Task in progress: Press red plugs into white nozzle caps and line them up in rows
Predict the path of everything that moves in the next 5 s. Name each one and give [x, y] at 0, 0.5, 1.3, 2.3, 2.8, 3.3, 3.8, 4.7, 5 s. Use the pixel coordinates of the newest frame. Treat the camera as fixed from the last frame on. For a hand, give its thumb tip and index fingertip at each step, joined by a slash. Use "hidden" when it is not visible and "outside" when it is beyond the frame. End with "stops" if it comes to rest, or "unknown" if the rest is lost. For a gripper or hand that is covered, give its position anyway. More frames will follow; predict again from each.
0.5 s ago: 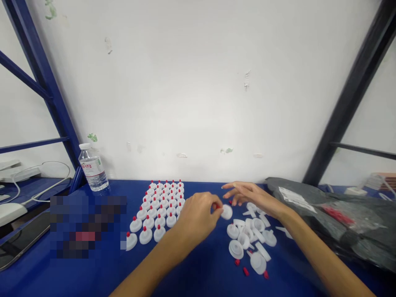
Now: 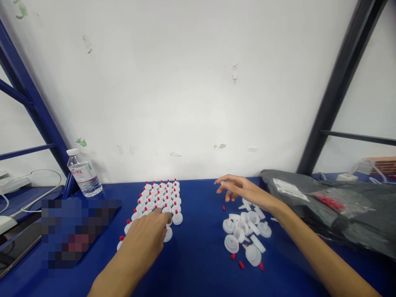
white nozzle cap: hidden hidden [239, 200] [232, 192] [232, 192] [223, 192] [219, 199] [218, 202] [196, 223]
small red plug: [188, 217] [164, 228] stops
small red plug: [223, 208] [223, 208] hidden hidden hidden [215, 198] [211, 196] [214, 197] [199, 203]
left hand: [160, 226]/[169, 225] [216, 211]/[221, 209] [221, 209]/[223, 208] [227, 213]/[234, 214] [229, 221]/[234, 221] [213, 198]/[217, 196] [210, 196]/[213, 194] [214, 198]/[218, 195] [197, 215]/[203, 217]
right hand: [224, 183]/[216, 185] [233, 186]/[234, 189] [236, 201]/[238, 199] [231, 192]/[230, 191] [230, 192]/[230, 191] [224, 197]/[220, 186] [222, 202]/[215, 188] [223, 200]/[215, 189] [223, 191]/[214, 187]

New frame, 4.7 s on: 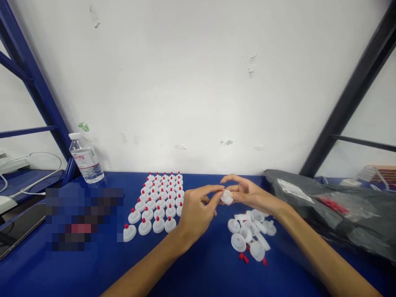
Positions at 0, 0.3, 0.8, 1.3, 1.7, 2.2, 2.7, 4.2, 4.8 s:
white nozzle cap: [227, 197] [203, 217] [182, 222] stops
white nozzle cap: hidden hidden hidden [255, 201] [255, 201] [249, 196] [243, 192] [225, 196] [226, 197]
small red plug: [222, 191] [205, 197] [182, 205] [181, 210] [180, 215] stops
left hand: [223, 193]/[226, 191] [203, 209]/[209, 210] [177, 215]/[183, 220] [197, 214]/[201, 211] [231, 195]/[231, 187] [226, 198]/[230, 200] [224, 216]/[229, 222] [216, 198]/[220, 198] [218, 201]/[225, 201]
right hand: [233, 195]/[223, 184] [232, 187]/[221, 182] [230, 188]/[221, 186] [235, 177]/[231, 182] [246, 193]/[249, 191] [246, 196]/[245, 191] [240, 191]/[245, 192] [228, 203]/[221, 183] [230, 207]/[230, 194]

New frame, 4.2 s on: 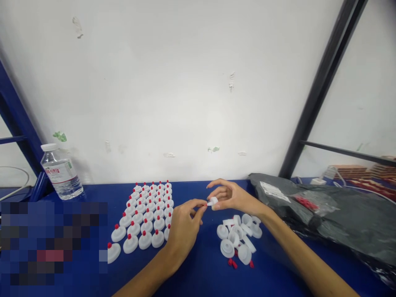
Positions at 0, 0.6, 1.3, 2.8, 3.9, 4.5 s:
white nozzle cap: [213, 202] [214, 203] [218, 204] [109, 272] [114, 260] [114, 260]
small red plug: [206, 205] [207, 206] [213, 206] [103, 265] [110, 252] [110, 252]
left hand: [205, 205]/[209, 205] [207, 209]/[213, 208] [212, 210]/[217, 206] [109, 266]/[111, 257] unknown
right hand: [216, 210]/[209, 190] [218, 213]/[217, 200] [220, 207]/[217, 197] [213, 190]/[210, 198] [229, 189]/[228, 192] [248, 196]/[248, 193]

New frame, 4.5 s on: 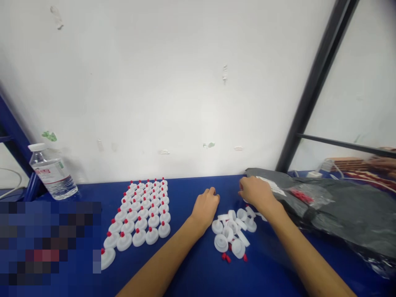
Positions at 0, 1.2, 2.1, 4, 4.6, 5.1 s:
white nozzle cap: [246, 199] [219, 191] [202, 194] [124, 262] [121, 260] [121, 260]
small red plug: hidden hidden [193, 191] [120, 255] [118, 252] [118, 252]
left hand: [218, 201]/[219, 201] [217, 198]/[220, 198] [193, 188]/[195, 188] [119, 260]/[122, 252] [202, 243]/[214, 237] [216, 224]/[219, 221]
right hand: [244, 192]/[244, 190] [221, 189]/[218, 190] [202, 199]/[200, 191] [208, 184]/[205, 186] [214, 195]/[211, 194] [225, 223]/[224, 221]

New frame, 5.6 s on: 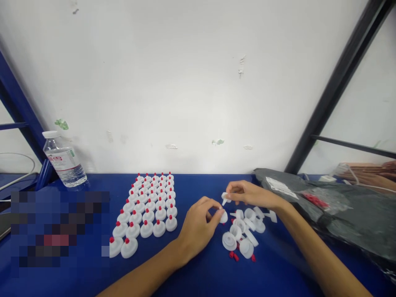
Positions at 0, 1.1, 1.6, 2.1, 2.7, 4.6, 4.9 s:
white nozzle cap: [226, 197] [224, 193] [222, 193] [220, 195] [219, 199] hidden [143, 248]
white nozzle cap: [223, 217] [213, 217] [212, 215] [212, 215] [212, 215] [214, 214] [218, 198]
small red plug: hidden hidden [211, 197] [210, 198] [211, 201] hidden [141, 241]
left hand: [222, 210]/[223, 213] [221, 218]/[225, 219] [210, 200]/[213, 199] [209, 199]/[213, 198] [211, 202]/[214, 202] [181, 238]/[186, 240] [214, 228]/[220, 231]
right hand: [226, 199]/[229, 200] [224, 194]/[219, 192] [223, 198]/[219, 191] [221, 202]/[219, 193] [222, 207]/[218, 196] [216, 213]/[212, 208] [219, 195]/[222, 197]

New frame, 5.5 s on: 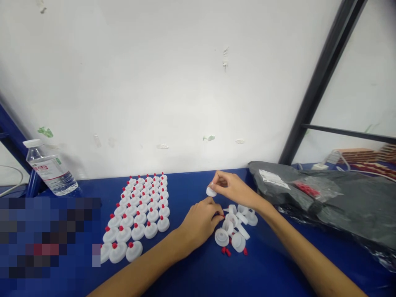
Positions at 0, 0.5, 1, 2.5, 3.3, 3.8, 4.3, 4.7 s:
white nozzle cap: [211, 191] [208, 194] [205, 201] [199, 202] [197, 202] [180, 208] [146, 252] [150, 247]
small red plug: [223, 217] [210, 205] [195, 192] [196, 195] [196, 193] [172, 217] [147, 243] [147, 240]
left hand: [220, 215]/[224, 217] [204, 220]/[208, 220] [194, 195]/[198, 193] [196, 197]/[200, 192] [198, 195]/[199, 190] [183, 203]/[190, 201] [147, 244]/[155, 248] [146, 240]/[155, 243]
right hand: [211, 186]/[214, 188] [207, 188]/[209, 189] [203, 195]/[203, 189] [198, 194]/[211, 189] [196, 193]/[211, 191] [209, 171]/[212, 183] [212, 168]/[220, 180] [215, 165]/[222, 179]

